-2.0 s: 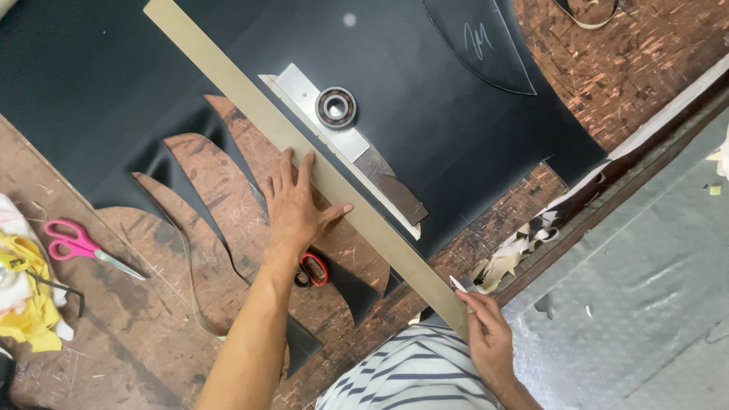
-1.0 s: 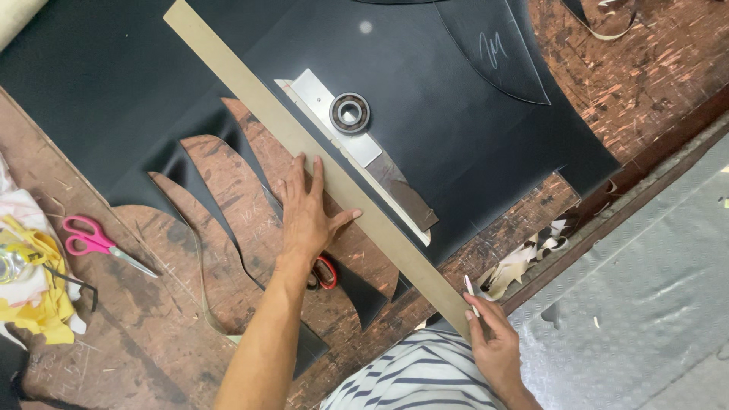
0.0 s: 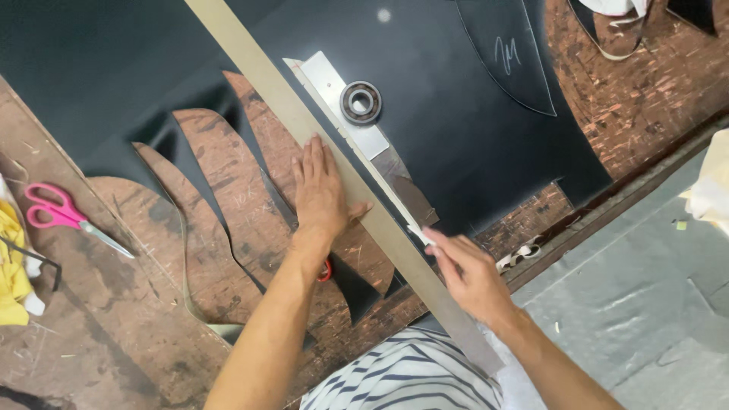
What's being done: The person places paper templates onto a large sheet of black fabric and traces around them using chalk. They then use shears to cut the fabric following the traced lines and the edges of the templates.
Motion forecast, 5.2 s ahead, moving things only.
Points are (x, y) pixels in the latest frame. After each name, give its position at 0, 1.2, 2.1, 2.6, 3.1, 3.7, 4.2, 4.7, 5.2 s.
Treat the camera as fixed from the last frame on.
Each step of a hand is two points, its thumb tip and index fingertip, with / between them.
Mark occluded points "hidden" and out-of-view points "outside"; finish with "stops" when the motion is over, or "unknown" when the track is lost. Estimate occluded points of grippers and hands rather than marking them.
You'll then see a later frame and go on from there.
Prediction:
long tan ruler strip: (347, 184) (359, 183) (360, 173) outside outside outside stops
white chalk stick: (419, 235) (346, 144) (512, 286) (633, 39) outside stops
red and black handled shears: (325, 269) (325, 269) (316, 248) (311, 237) (349, 252) (469, 253) (499, 311) stops
left hand: (369, 211)/(321, 145) (375, 213)/(326, 152) (339, 256)/(305, 232) (322, 246)/(289, 236) (351, 252)/(349, 243) (453, 250)/(463, 256) (433, 294)/(426, 286) (430, 290)/(426, 287) (430, 289)/(426, 281)
right hand: (440, 254)/(430, 231) (339, 132)/(337, 130) (492, 330)/(508, 302) (592, 108)/(625, 51) (574, 55)/outside (507, 315)/(479, 285) (516, 375)/(511, 354) (491, 368)/(500, 344) (487, 364)/(498, 346)

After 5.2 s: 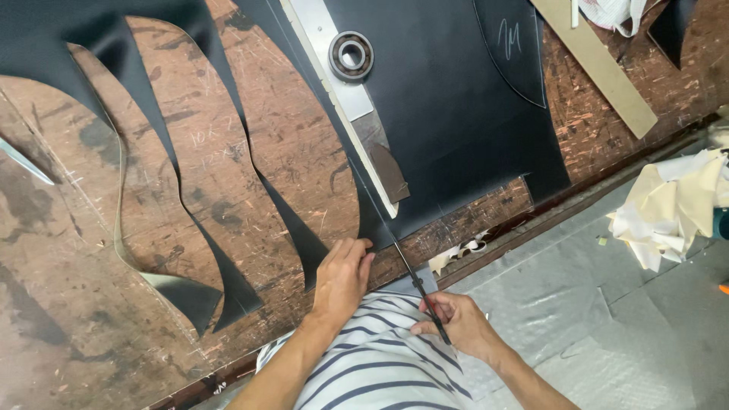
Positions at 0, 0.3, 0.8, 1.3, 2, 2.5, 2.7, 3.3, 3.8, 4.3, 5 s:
red and black handled shears: (418, 282) (414, 277) (404, 261) (396, 243) (387, 223) (381, 207) (379, 204) (370, 187) (365, 174) (358, 158) (342, 136)
right hand: (411, 332)/(421, 316) (405, 323)/(416, 306) (396, 306)/(406, 291) (390, 293)/(399, 278) (381, 267)/(389, 252) (373, 249)/(383, 238) (372, 246)/(382, 237) (366, 232)/(374, 225) (358, 217)/(369, 209) (350, 201)/(362, 193) (335, 178)/(350, 170)

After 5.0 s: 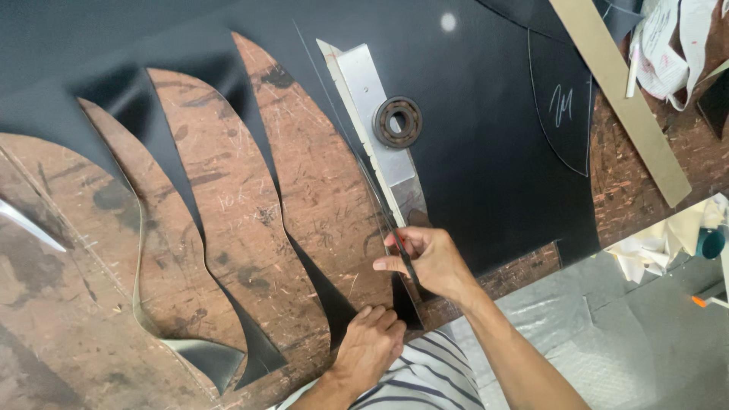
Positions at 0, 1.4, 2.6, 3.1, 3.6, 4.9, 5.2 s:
red and black handled shears: (388, 219) (364, 167) (348, 113) (454, 114) (425, 105) (544, 200) (463, 294)
round metal bearing weight: (398, 122) (398, 122) (398, 122) (398, 122) (411, 136) (533, 174) (533, 174)
rectangular silver metal plate: (375, 114) (375, 114) (375, 114) (375, 114) (375, 114) (354, 116) (375, 106)
curved newspaper template: (383, 178) (383, 178) (383, 178) (383, 178) (383, 178) (377, 162) (395, 155)
small brown leather piece: (419, 220) (419, 220) (419, 220) (419, 220) (419, 220) (416, 248) (426, 238)
triangular black fabric offcut: (406, 307) (401, 315) (399, 321) (297, 289) hidden (291, 306) (291, 306)
left hand: (399, 340)/(396, 338) (398, 350)/(398, 345) (398, 352)/(395, 343) (297, 282)/(292, 266) (380, 94)/(353, 40) (434, 224)/(427, 194) (440, 281)/(450, 237)
right hand: (377, 266)/(391, 253) (348, 214)/(364, 203) (326, 160)/(343, 153) (416, 174)/(466, 121) (403, 151)/(457, 106) (519, 237)/(566, 204) (451, 345)/(459, 308)

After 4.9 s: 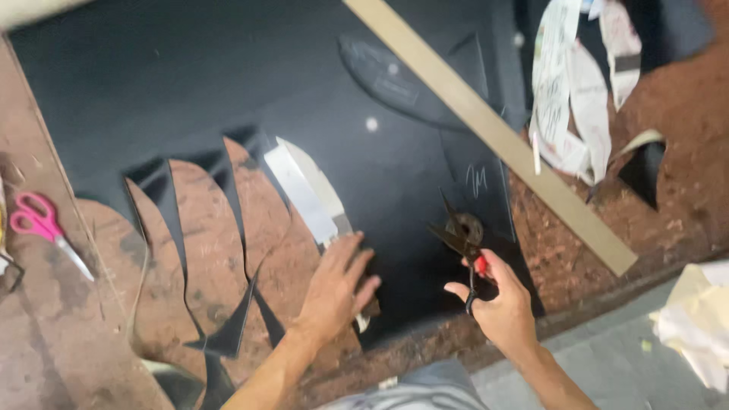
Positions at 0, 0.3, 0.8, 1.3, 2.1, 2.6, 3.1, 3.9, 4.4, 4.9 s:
red and black handled shears: (469, 251) (431, 359) outside (356, 407) (354, 407) (362, 402) (372, 391) (394, 371) (402, 354) (403, 322)
curved newspaper template: (336, 231) (348, 224) (351, 228) (347, 220) stops
left hand: (367, 274)/(358, 248) (379, 331)/(383, 287) (374, 332)/(383, 295) (367, 337)/(372, 300) (366, 339)/(372, 300) (366, 341)/(372, 300) (366, 339)/(369, 301) (372, 343)/(366, 270) (375, 340)/(367, 267) (377, 337)/(368, 266)
right hand: (454, 287)/(489, 252) outside/(429, 376) outside outside outside outside outside outside/(383, 406) (382, 397)/(396, 388) (384, 369)/(397, 359)

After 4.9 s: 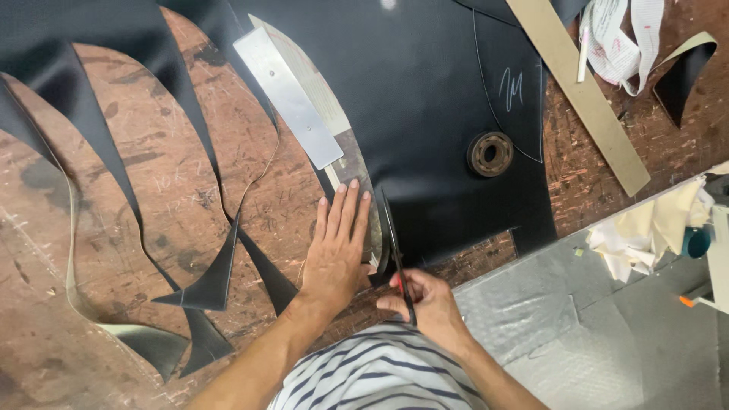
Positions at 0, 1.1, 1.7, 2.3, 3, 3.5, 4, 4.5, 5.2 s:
red and black handled shears: (398, 253) (389, 193) (380, 154) (366, 118) (350, 81) (343, 82) (344, 78) (338, 64) (333, 56)
left hand: (372, 272)/(362, 194) (375, 264)/(364, 187) (376, 257)/(366, 184) (376, 254)/(363, 181) (362, 236)/(361, 173) (301, 118)/(288, 64) (326, 97)/(270, 38) (321, 101)/(270, 21) (323, 102)/(260, 25)
right hand: (379, 304)/(391, 291) (381, 246)/(390, 233) (377, 208)/(387, 194) (368, 176)/(380, 164) (358, 137)/(368, 125) (358, 141)/(364, 128) (357, 136)/(365, 126) (356, 122)/(364, 111) (355, 114)/(361, 103)

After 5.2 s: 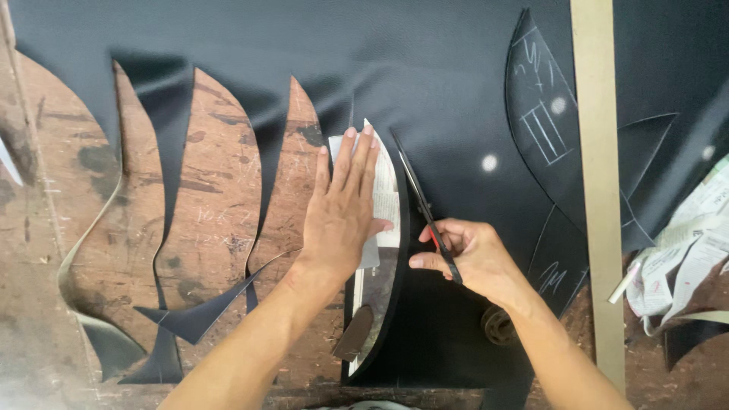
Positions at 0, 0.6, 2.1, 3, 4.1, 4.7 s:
white chalk stick: (623, 285) (623, 285) (623, 285) (623, 285) (379, 346) (350, 328)
red and black handled shears: (425, 210) (428, 189) (538, 282) (528, 269) stops
rectangular silver metal plate: (353, 197) (353, 197) (321, 195) (256, 227) stops
curved newspaper template: (385, 246) (385, 246) (385, 246) (376, 247) (221, 288) (221, 288)
small brown leather piece: (354, 333) (354, 333) (354, 333) (488, 400) outside outside
curved black fabric panel: (404, 247) (404, 247) (404, 247) (404, 247) (375, 236) (387, 221)
left hand: (390, 230)/(373, 142) (387, 230)/(372, 141) (317, 220)/(313, 170) (378, 286)/(361, 251) (349, 344)/(355, 303) (341, 347)/(355, 296)
right hand: (415, 263)/(424, 246) (423, 247)/(431, 230) (516, 318)/(559, 276) (473, 387)/(508, 364) (389, 366)/(381, 343) (362, 343)/(354, 329)

